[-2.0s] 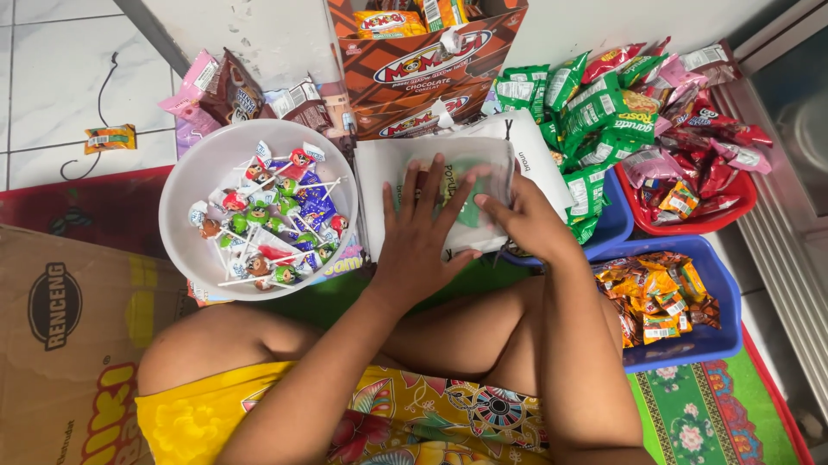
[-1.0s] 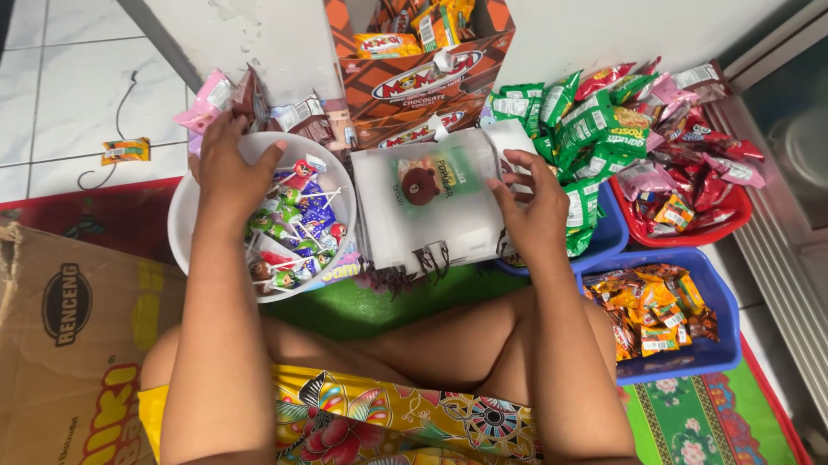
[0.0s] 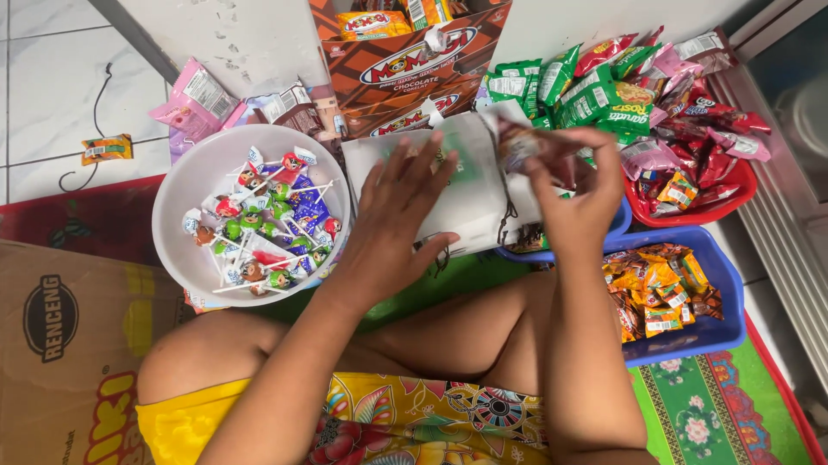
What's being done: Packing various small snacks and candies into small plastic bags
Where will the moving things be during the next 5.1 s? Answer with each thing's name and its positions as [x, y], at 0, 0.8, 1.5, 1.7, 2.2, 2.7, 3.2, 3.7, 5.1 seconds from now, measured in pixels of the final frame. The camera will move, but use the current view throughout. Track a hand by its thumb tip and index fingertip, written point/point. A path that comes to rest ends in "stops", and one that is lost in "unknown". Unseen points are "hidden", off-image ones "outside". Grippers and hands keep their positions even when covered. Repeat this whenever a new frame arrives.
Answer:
brown panda snack packet: [541, 152] [511, 146] [471, 167] [461, 173] [455, 194] [458, 204] [443, 193] [436, 190] [444, 186]
orange Momogi snack packet: hidden hidden hidden hidden hidden hidden hidden outside [452, 161]
left hand: [455, 235]/[456, 162] [451, 230]/[425, 157] [450, 233]/[431, 157] [452, 234]/[435, 158] [457, 238]/[439, 157] [454, 235]/[451, 163] [443, 231]/[432, 162] [443, 229]/[422, 160] [443, 231]/[426, 155]
right hand: [535, 162]/[566, 141] [507, 160]/[523, 134] [502, 171]/[510, 167] [506, 177]/[508, 165] [480, 186]/[476, 159] [492, 176]/[483, 191] [496, 96]/[505, 72] [426, 24]/outside [507, 185]/[494, 179]

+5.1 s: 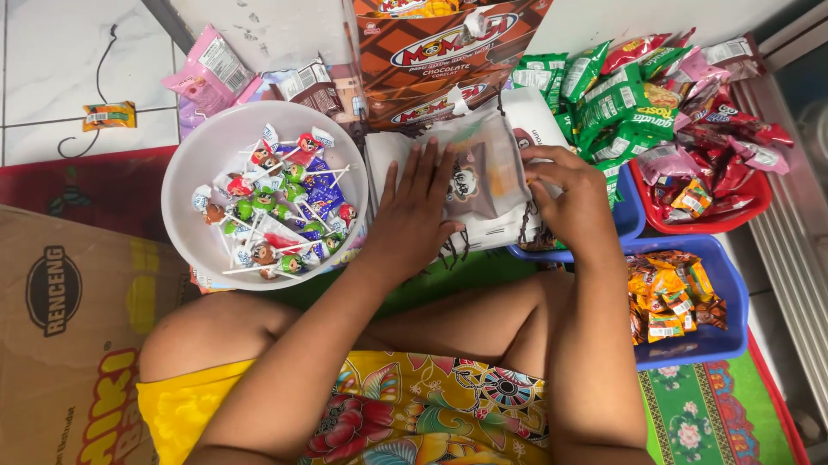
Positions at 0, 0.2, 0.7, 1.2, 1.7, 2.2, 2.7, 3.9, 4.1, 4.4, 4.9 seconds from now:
orange Momogi snack packet: [476, 155] [466, 149] [459, 147] [461, 149] hidden hidden hidden [468, 164] [457, 178] [467, 180] [371, 225]
red lollipop: [263, 156] [263, 156] [268, 162] [358, 168] [480, 176] [541, 159] hidden [495, 179] hidden hidden hidden
left hand: [460, 226]/[450, 147] [440, 204]/[431, 157] [260, 170]/[262, 168] [356, 146]/[362, 142] [459, 189]/[458, 176] [463, 222]/[450, 142] [464, 224]/[451, 147] [473, 201]/[429, 135] [462, 203]/[434, 108] [399, 139]/[425, 134] [320, 114]/[343, 147]
right hand: [530, 183]/[518, 177] [546, 188]/[517, 178] [551, 166]/[527, 156] [504, 164]/[500, 156] [471, 186]/[487, 158] [535, 168]/[546, 156] [517, 170]/[511, 185] [509, 178]/[503, 160] [510, 175]/[494, 169] [525, 182]/[508, 170] [635, 157]/[632, 136]

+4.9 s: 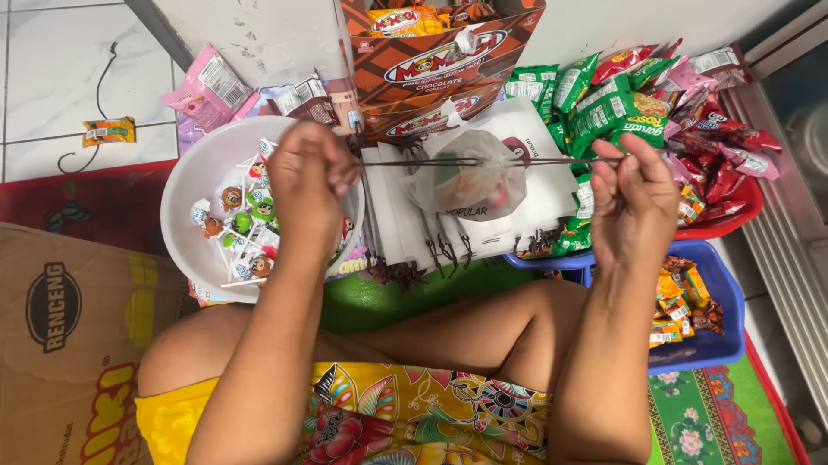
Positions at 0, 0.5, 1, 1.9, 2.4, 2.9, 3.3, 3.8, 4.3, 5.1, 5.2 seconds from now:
translucent drawstring bag with bear print: [466, 178] [477, 184] [148, 255] outside outside outside outside outside outside hidden hidden
translucent drawstring bag with bear print: [528, 161] [528, 161] [528, 161] [528, 161] [528, 161] [494, 172] [480, 177] [448, 194] [473, 207] [446, 208] [447, 206]
orange Momogi snack packet: [369, 234] [233, 301] [16, 406] hidden hidden hidden hidden hidden hidden hidden hidden
left hand: [317, 127]/[340, 159] [454, 219]/[443, 159] [13, 392]/outside [149, 370]/[89, 342] [408, 306]/[417, 281] [441, 278]/[450, 243] [442, 268]/[443, 233] [428, 271]/[449, 234] [396, 254]/[420, 231] [462, 251]/[496, 221] [476, 244]/[506, 216]
right hand: [625, 163]/[621, 143] [486, 200]/[503, 162] [89, 326]/[86, 246] [267, 325]/[233, 308] [459, 212]/[462, 187] [471, 210]/[457, 200] [532, 219]/[512, 236] [508, 211]/[494, 199] [546, 201]/[543, 201] [508, 208]/[503, 192] [508, 214]/[496, 184]

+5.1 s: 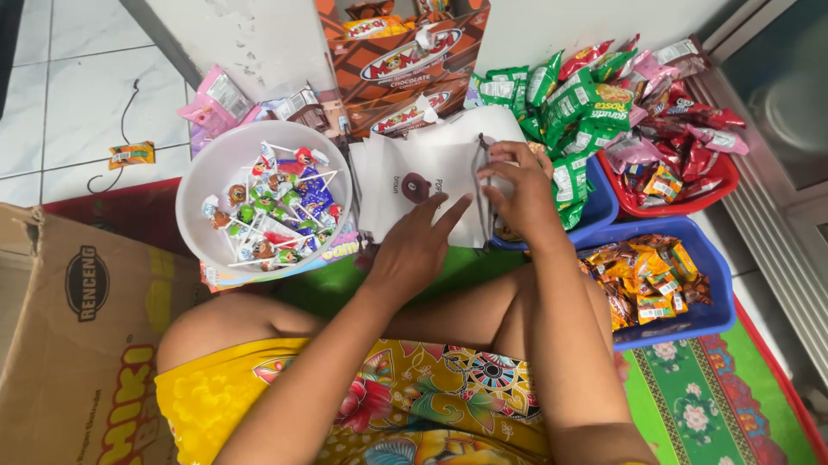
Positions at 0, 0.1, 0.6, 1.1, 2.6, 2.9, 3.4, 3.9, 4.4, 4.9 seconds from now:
translucent drawstring bag with bear print: [427, 190] [429, 187] [431, 181] [413, 177] [428, 168] [431, 191] [438, 179] [440, 180] [434, 162] [440, 172]
green Garuda Rosta peanut packet: [569, 181] [569, 181] [569, 181] [599, 152] [485, 176] [453, 184] [437, 163] [434, 168] [430, 154] [436, 162]
brown lollipop: hidden hidden hidden hidden [281, 176] [281, 176] [281, 176] [337, 165] [416, 151] [544, 151]
left hand: [442, 226]/[468, 195] [455, 221]/[480, 192] [451, 213]/[463, 189] [443, 208]/[455, 196] [464, 195]/[477, 193] [473, 201]/[478, 196] [437, 178]/[452, 155] [282, 191]/[291, 185] [414, 175]/[419, 170] [441, 209]/[435, 157]
right hand: [485, 190]/[478, 173] [485, 194]/[470, 166] [562, 176]/[588, 138] [579, 157]/[619, 141] [491, 184]/[528, 158] [490, 180]/[505, 175] [486, 180]/[472, 178] [518, 163]/[510, 146] [473, 174]/[461, 153] [541, 161]/[541, 138]

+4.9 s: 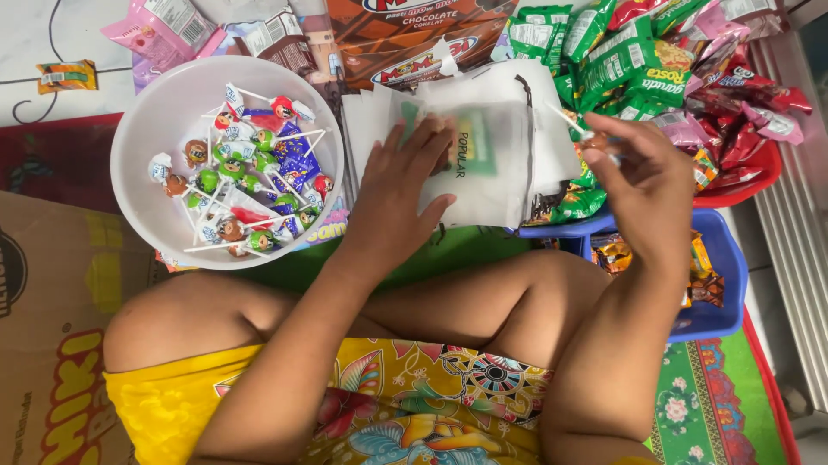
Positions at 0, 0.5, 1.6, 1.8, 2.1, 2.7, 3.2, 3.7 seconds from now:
translucent drawstring bag with bear print: [455, 155] [453, 157] [452, 151] [456, 141] [458, 145] [471, 150] [478, 140] [452, 149]
green Garuda Rosta peanut packet: [450, 141] [449, 139] [446, 134] [447, 134] [450, 138] [460, 141] [466, 127] [446, 135]
brown lollipop: [593, 142] [604, 161] hidden hidden hidden hidden hidden hidden
brown Momogi snack packet: hidden hidden hidden hidden hidden hidden [542, 148] [583, 131]
left hand: [450, 199]/[451, 134] [459, 231]/[437, 130] [481, 210]/[448, 116] [440, 88]/[422, 53] outside outside [496, 231]/[515, 164] [440, 212]/[438, 144]
right hand: [583, 152]/[590, 121] [599, 164]/[598, 152] [477, 188]/[490, 174] [488, 166]/[511, 164] [519, 146]/[533, 143] [542, 137]/[577, 122] [553, 140]/[553, 140] [626, 132]/[630, 128]

